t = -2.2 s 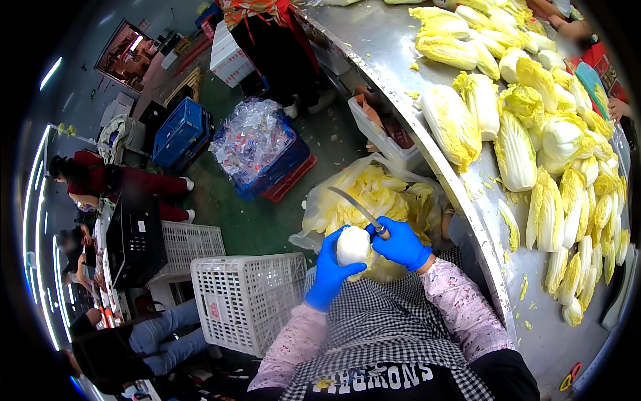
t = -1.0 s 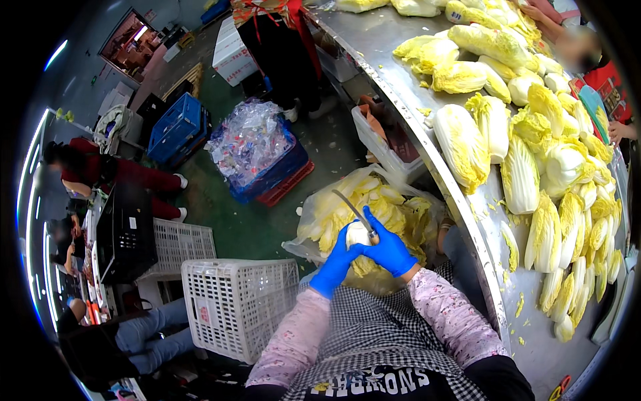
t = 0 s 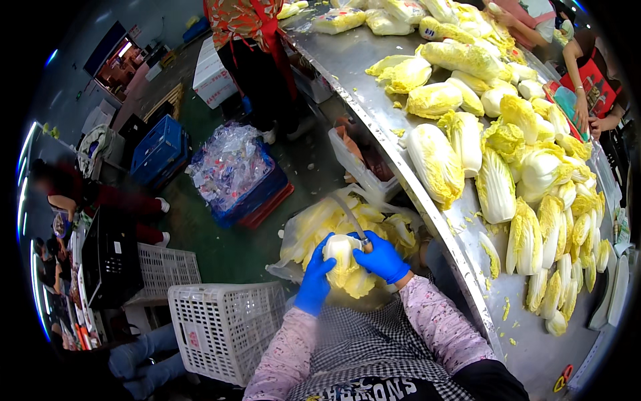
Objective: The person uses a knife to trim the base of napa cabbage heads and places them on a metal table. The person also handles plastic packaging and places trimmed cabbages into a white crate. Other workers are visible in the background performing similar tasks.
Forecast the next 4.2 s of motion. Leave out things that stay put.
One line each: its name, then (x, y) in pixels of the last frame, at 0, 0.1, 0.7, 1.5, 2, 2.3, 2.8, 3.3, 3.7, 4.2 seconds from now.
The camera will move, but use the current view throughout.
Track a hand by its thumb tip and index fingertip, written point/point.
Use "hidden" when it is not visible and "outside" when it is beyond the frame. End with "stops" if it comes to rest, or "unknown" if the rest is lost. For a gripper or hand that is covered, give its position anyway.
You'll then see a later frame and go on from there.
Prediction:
curved knife: (354, 221) (356, 218) (380, 198) (377, 228) (392, 248) (384, 270) (369, 286) (373, 246) (317, 261) (342, 238)
napa cabbage head: (342, 257) (344, 253) (344, 252) (332, 278) (374, 276) (350, 303) (344, 325) (329, 287) (306, 293) (299, 293)
left hand: (335, 261)/(333, 239) (342, 259)/(334, 239) (337, 247)/(340, 234) (350, 295)/(339, 243) (381, 289)/(376, 253) (361, 332)/(363, 272) (354, 356)/(363, 288) (354, 309)/(331, 258) (320, 303)/(318, 282) (308, 287)/(317, 278)
right hand: (353, 252)/(354, 239) (356, 250)/(357, 237) (372, 228)/(376, 220) (364, 262)/(363, 247) (371, 303)/(392, 266) (370, 331)/(378, 288) (358, 345)/(367, 294) (351, 305)/(367, 275) (332, 300)/(346, 276) (354, 288)/(357, 260)

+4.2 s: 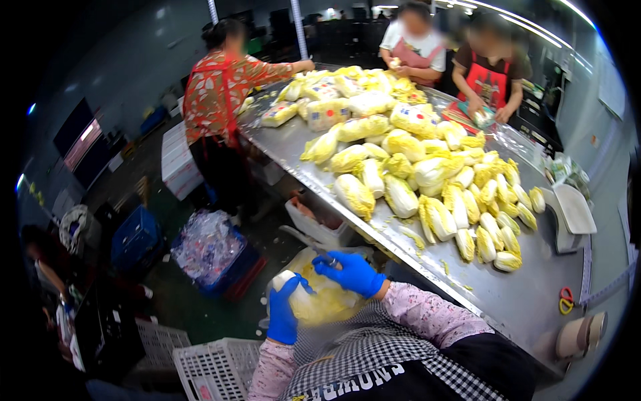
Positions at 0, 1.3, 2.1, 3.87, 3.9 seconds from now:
curved knife: (309, 244) hidden (308, 279) (328, 304) (328, 304)
napa cabbage head: (435, 171) (432, 169) (316, 309) (319, 324) (320, 324)
left hand: (296, 279)/(300, 275) (356, 277)/(364, 269) (314, 311)/(317, 291) (326, 322)/(314, 305) (327, 322)/(314, 306)
right hand: (323, 270)/(322, 259) (430, 183)/(429, 152) (327, 300)/(313, 273) (345, 306)/(342, 299) (346, 306)/(343, 299)

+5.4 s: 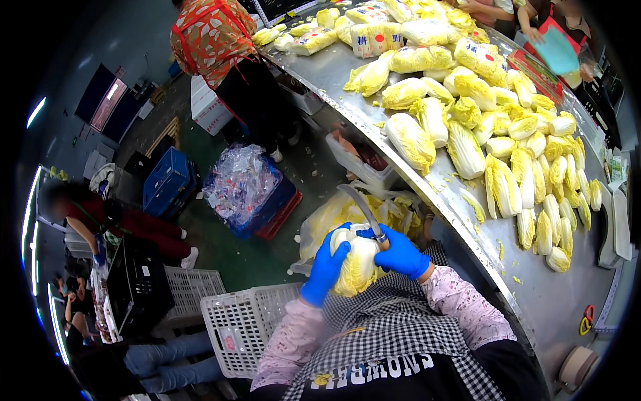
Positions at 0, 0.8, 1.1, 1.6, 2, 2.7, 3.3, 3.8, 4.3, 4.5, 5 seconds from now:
curved knife: (367, 213) (383, 202) (366, 208) (342, 214) (338, 219) (341, 213) (344, 219) (368, 203) (361, 205) (362, 208) (347, 214)
napa cabbage head: (353, 261) (361, 242) (354, 246) (344, 239) (348, 246) (343, 235) (343, 253) (326, 241) (358, 238) (352, 243) (349, 238)
left hand: (348, 244)/(346, 227) (356, 230)/(360, 226) (349, 237)/(350, 227) (335, 234)/(343, 225) (346, 237)/(349, 228) (340, 231)/(340, 221) (341, 243)/(345, 235) (308, 227)/(330, 223) (347, 231)/(353, 224) (344, 234)/(350, 221) (359, 239)/(349, 222)
right hand: (373, 256)/(365, 234) (378, 232)/(372, 220) (365, 234)/(362, 221) (348, 238)/(351, 215) (352, 244)/(352, 223) (345, 243)/(353, 221) (351, 254)/(355, 242) (365, 234)/(374, 222) (354, 243)/(365, 225) (358, 244)/(363, 230) (359, 244)/(354, 218)

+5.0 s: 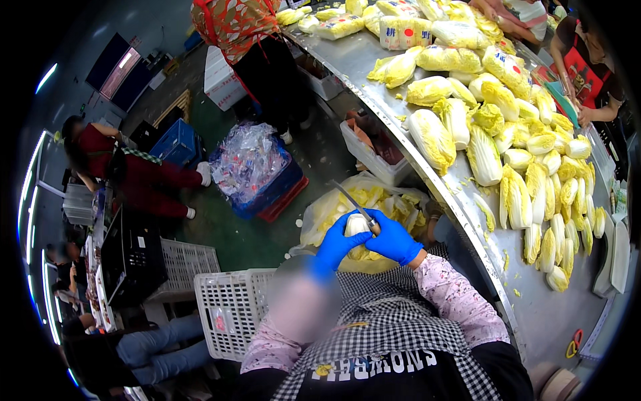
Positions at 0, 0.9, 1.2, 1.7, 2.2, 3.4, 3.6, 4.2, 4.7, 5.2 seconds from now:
curved knife: (358, 206) (369, 202) (393, 209) (432, 226) (587, 148) (523, 185) (528, 206) (567, 180) (480, 197) (421, 206)
napa cabbage head: (357, 230) (351, 241) (339, 250) (430, 233) hidden hidden hidden hidden hidden hidden
napa cabbage head: (514, 197) (514, 197) (514, 197) (514, 197) (514, 197) (500, 206) (500, 214) (361, 228) (362, 242) (348, 255)
loose cabbage leaf: (485, 212) (485, 212) (485, 212) (485, 212) (485, 212) (485, 212) (485, 212) (485, 212) (476, 202) (419, 216)
slender napa cabbage head: (536, 192) (536, 192) (536, 192) (536, 192) (536, 192) (536, 192) (536, 192) (552, 191) (546, 198) (546, 198)
left hand: (367, 232)/(358, 213) (357, 234)/(364, 223) (343, 247)/(362, 233) (410, 227)/(427, 212) (419, 245)/(435, 240) (501, 210)/(493, 192) (502, 225)/(490, 194) (350, 219)/(364, 215) (354, 230)/(365, 227) (349, 253)/(344, 242)
right hand: (366, 237)/(363, 210) (374, 233)/(375, 220) (388, 226)/(395, 202) (428, 260)/(445, 229) (566, 171)/(564, 161) (509, 214)/(516, 204) (501, 235)/(510, 215) (548, 209)/(554, 199) (474, 215)/(484, 199) (429, 230)/(434, 222)

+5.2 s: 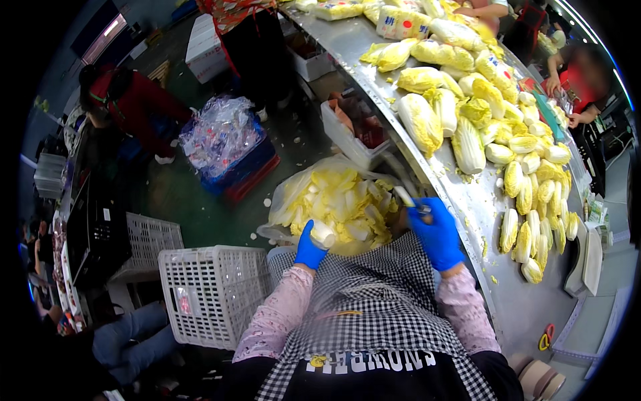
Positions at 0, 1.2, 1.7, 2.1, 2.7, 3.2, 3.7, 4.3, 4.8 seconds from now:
curved knife: (408, 185) (355, 202) (371, 197) (384, 199) (365, 201) (360, 193) (352, 173) (356, 176) (367, 165)
napa cabbage head: (322, 235) (332, 237) (355, 209) (357, 227) (363, 248) (351, 234) (332, 217) (346, 225) (336, 211)
left hand: (324, 232)/(319, 221) (327, 231)/(332, 227) (341, 219)/(321, 198) (366, 244)/(364, 206) (363, 250)/(361, 225) (347, 231)/(347, 211) (346, 223)/(334, 201) (345, 225)/(345, 207) (345, 215)/(341, 196)
right hand: (414, 210)/(419, 203) (352, 222)/(354, 222) (365, 215)/(362, 224) (377, 221)/(375, 219) (364, 248)/(370, 220) (357, 231)/(374, 216) (351, 212)/(363, 179) (351, 217)/(350, 202) (362, 192)/(376, 177)

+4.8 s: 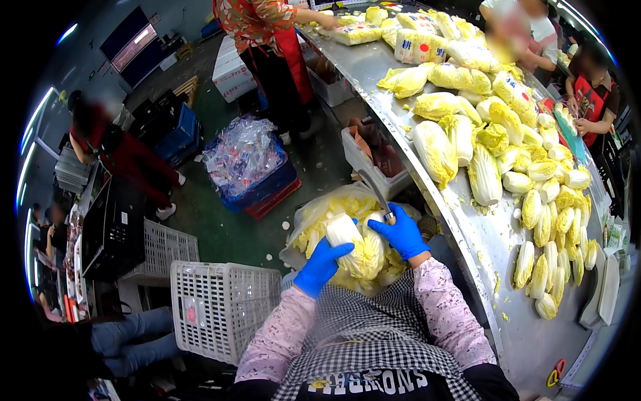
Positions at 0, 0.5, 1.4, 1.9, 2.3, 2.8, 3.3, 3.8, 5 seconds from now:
curved knife: (379, 194) (376, 205) (356, 208) (373, 205) (369, 232) (370, 224) (375, 213) (375, 216) (383, 219)
napa cabbage head: (344, 241) (349, 237) (353, 247) (345, 263) (349, 230) (347, 235) (356, 233) (339, 249) (332, 230)
left hand: (352, 245)/(350, 225) (355, 250)/(346, 224) (360, 256)/(358, 229) (341, 263)/(354, 235) (340, 228)/(345, 214) (339, 226)/(346, 215) (350, 232)/(353, 220) (325, 224)/(356, 226) (347, 245)/(353, 221)
right hand: (371, 222)/(388, 207) (358, 240)/(362, 224) (354, 250)/(367, 225) (371, 240)/(379, 228) (360, 248)/(374, 224) (365, 257)/(374, 248) (365, 246)/(376, 234) (373, 254)/(386, 232) (373, 262)/(375, 246)

